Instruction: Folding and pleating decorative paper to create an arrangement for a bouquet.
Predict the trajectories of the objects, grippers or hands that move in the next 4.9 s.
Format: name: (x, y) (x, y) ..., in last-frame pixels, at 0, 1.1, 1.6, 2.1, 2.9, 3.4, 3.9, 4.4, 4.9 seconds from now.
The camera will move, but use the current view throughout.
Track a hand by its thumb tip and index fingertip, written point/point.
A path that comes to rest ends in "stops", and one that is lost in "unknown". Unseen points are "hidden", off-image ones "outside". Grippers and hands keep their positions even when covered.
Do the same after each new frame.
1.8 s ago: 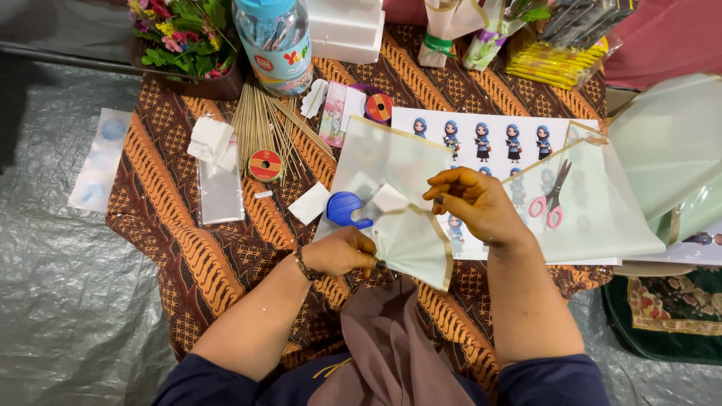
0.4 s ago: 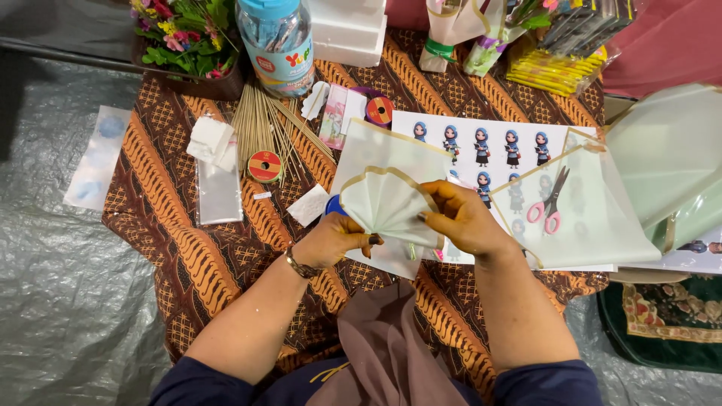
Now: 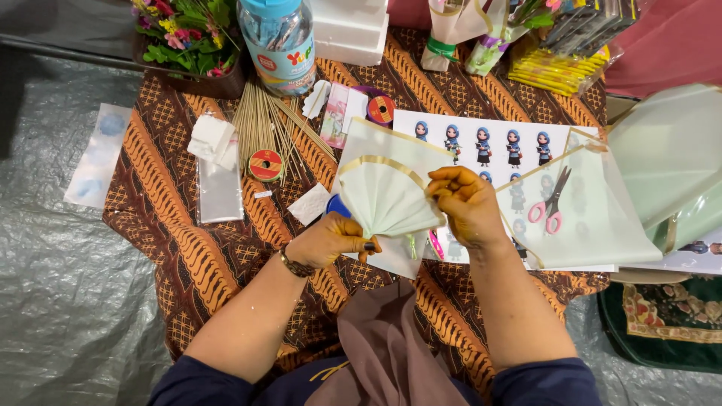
pleated pale green paper fan with gold edge: (387, 197) (377, 182) (349, 165) (364, 167) (342, 152) (214, 125) (126, 141) (137, 141) (332, 161)
left hand: (374, 248)/(364, 258) (369, 219)/(361, 234) (375, 202)/(363, 216) (375, 221)/(377, 219) (351, 202)/(352, 198) (260, 170)/(264, 168) (197, 182)/(198, 180) (203, 180)/(207, 173) (349, 211)/(345, 203)
right hand: (433, 200)/(434, 175) (414, 198)/(420, 197) (373, 224)/(372, 218) (375, 217)/(373, 219) (414, 239)/(422, 234) (460, 216)/(463, 213) (384, 226)/(392, 198) (414, 192)/(425, 163) (401, 213)/(399, 196)

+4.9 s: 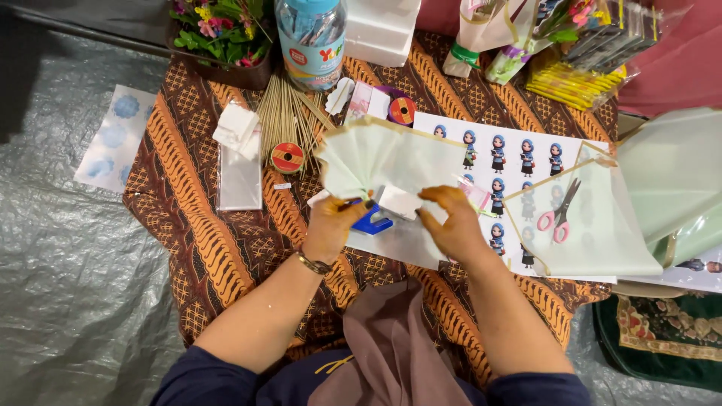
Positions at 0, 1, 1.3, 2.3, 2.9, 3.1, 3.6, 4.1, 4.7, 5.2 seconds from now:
pleated pale green paper fan with gold edge: (361, 158) (455, 146) (438, 146) (456, 139) (424, 149) (419, 154) (425, 152) (425, 151) (417, 146) (408, 158)
small white foam block: (399, 202) (411, 209) (411, 222) (432, 197) (422, 210) (414, 219) (415, 217) (412, 215) (413, 197) (413, 196)
left hand: (373, 207)/(370, 199) (407, 219)/(409, 185) (400, 221)/(400, 203) (423, 182)/(422, 173) (416, 200)/(408, 173) (415, 202)/(410, 175) (417, 203)/(408, 181) (415, 202)/(406, 168) (420, 183)/(402, 144) (412, 204)/(404, 178)
right hand: (421, 213)/(420, 197) (445, 193)/(445, 188) (435, 192)/(436, 187) (433, 192)/(435, 186) (424, 197)/(422, 197) (421, 204)/(422, 202) (422, 199)/(421, 197) (415, 197)/(419, 200) (412, 207)/(417, 181) (413, 203)/(416, 185)

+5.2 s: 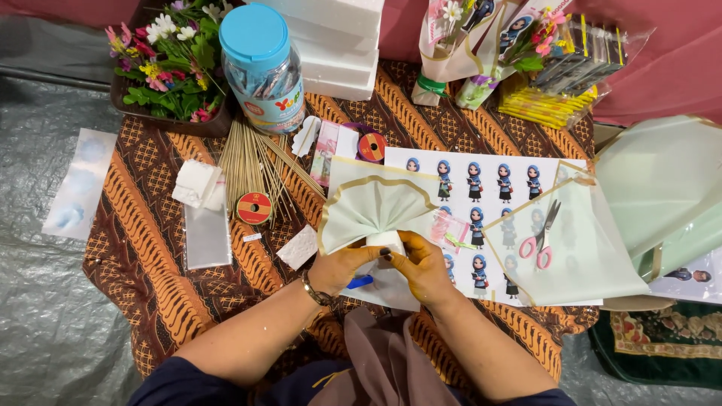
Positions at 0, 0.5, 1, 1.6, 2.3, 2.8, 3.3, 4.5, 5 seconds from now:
pleated pale green paper fan with gold edge: (376, 209) (386, 200) (389, 198) (428, 232) (323, 145) (327, 153) (360, 179) (394, 236) (360, 191)
small white foam block: (385, 245) (389, 243) (384, 241) (393, 261) (324, 210) (332, 223) (352, 241) (364, 269) (344, 244)
blue tape dispenser: (358, 279) (358, 279) (358, 279) (350, 272) (344, 267) (343, 266) (385, 230) (387, 281) (372, 246)
left hand: (383, 257)/(375, 227) (396, 258)/(387, 228) (385, 254)/(377, 233) (397, 273)/(394, 259) (329, 218)/(322, 199) (323, 210)/(328, 197) (348, 232)/(351, 222) (356, 272)/(362, 259) (334, 242)/(338, 228)
right hand: (383, 257)/(385, 237) (393, 251)/(391, 233) (386, 257)/(392, 233) (395, 254)/(404, 224) (357, 297)/(362, 276) (361, 284)/(362, 275) (400, 241)/(402, 238) (411, 257)/(399, 248) (418, 254)/(420, 266)

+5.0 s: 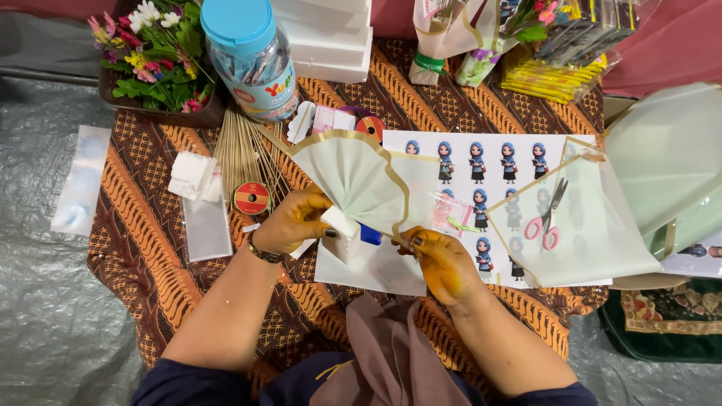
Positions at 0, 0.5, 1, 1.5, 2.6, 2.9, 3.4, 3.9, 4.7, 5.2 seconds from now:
pleated pale green paper fan with gold edge: (355, 178) (312, 145) (356, 179) (357, 179) (270, 140) (338, 167) (342, 169) (332, 165) (337, 171) (340, 172)
small white foam block: (341, 232) (325, 216) (364, 239) (367, 239) (314, 219) (358, 240) (362, 243) (355, 240) (361, 244) (363, 233)
blue tape dispenser: (369, 233) (351, 203) (385, 226) (386, 229) (334, 189) (381, 222) (386, 224) (378, 219) stops
left hand: (330, 231)/(334, 217) (309, 211)/(313, 193) (349, 223)/(354, 215) (353, 224)/(357, 217) (290, 219)/(288, 191) (337, 234)/(341, 215) (341, 234)/(345, 219) (335, 231)/(339, 214) (339, 232)/(347, 216) (347, 221)/(358, 211)
right hand: (415, 241)/(418, 253) (407, 248)/(414, 266) (381, 248)/(387, 258) (374, 254)/(379, 257) (393, 233)/(386, 234) (386, 257)/(381, 233) (391, 250)/(394, 245) (400, 257)/(399, 249) (398, 254)/(404, 261) (396, 247)/(400, 257)

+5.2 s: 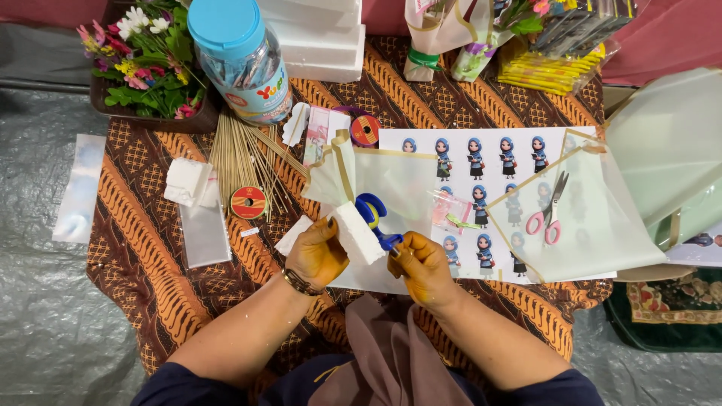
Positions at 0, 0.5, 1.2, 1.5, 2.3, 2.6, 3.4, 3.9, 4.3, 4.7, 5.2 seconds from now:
pleated pale green paper fan with gold edge: (333, 173) (331, 154) (382, 179) (392, 184) (396, 185) (397, 185) (391, 179) (399, 190) (407, 210) (412, 222) (431, 240)
small white foam block: (358, 233) (347, 213) (372, 229) (375, 235) (380, 233) (379, 230) (372, 221) (373, 240) (375, 258) (377, 276) (374, 283)
blue tape dispenser: (375, 221) (363, 204) (333, 192) stops
left hand: (341, 223)/(352, 212) (338, 204)/(336, 195) (375, 228)/(368, 216) (377, 232)/(374, 220) (383, 236)/(378, 223) (379, 231)/(376, 220) (367, 226)/(364, 211) (373, 237)/(376, 226) (373, 244)/(384, 239) (377, 261)/(389, 258) (375, 267)/(376, 253)
right hand: (393, 246)/(397, 256) (404, 220)/(404, 216) (393, 240)/(387, 237) (392, 238)/(387, 240) (394, 233)/(394, 239) (395, 238)/(390, 238) (406, 240)/(405, 224) (406, 242)/(402, 229) (399, 251)/(400, 228) (400, 255)/(395, 241) (411, 259)/(398, 262)

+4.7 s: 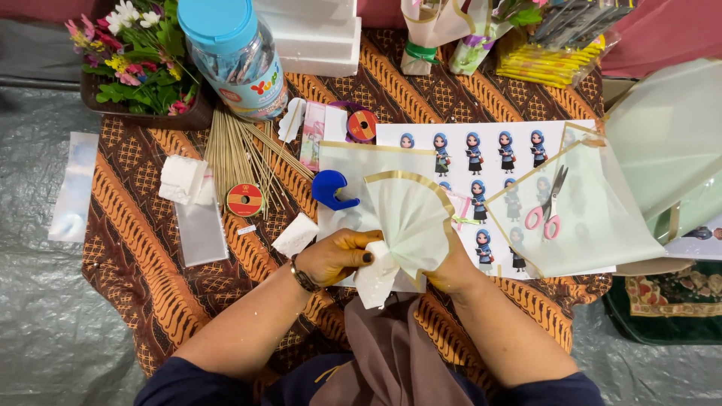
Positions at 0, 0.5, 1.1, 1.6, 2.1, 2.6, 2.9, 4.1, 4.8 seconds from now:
pleated pale green paper fan with gold edge: (411, 218) (430, 236) (440, 232) (379, 213) (375, 221) (360, 262) (358, 288) (379, 195) (394, 194)
small white foam block: (376, 273) (373, 280) (383, 248) (388, 255) (384, 253) (382, 260) (382, 267) (392, 240) (397, 239)
left hand: (375, 258)/(388, 254) (373, 263)/(375, 249) (379, 236)/(376, 232) (403, 237)/(367, 256) (390, 236)/(384, 216) (380, 269)/(385, 249) (373, 244)/(374, 229) (363, 232)/(355, 209) (354, 217)/(354, 216)
right hand: (399, 251)/(394, 237) (409, 256)/(396, 258) (414, 255)/(409, 239) (385, 241)/(404, 226) (389, 235)/(398, 227) (388, 279)/(386, 240) (395, 285)/(372, 222) (371, 254)/(394, 207) (382, 260)/(396, 223)

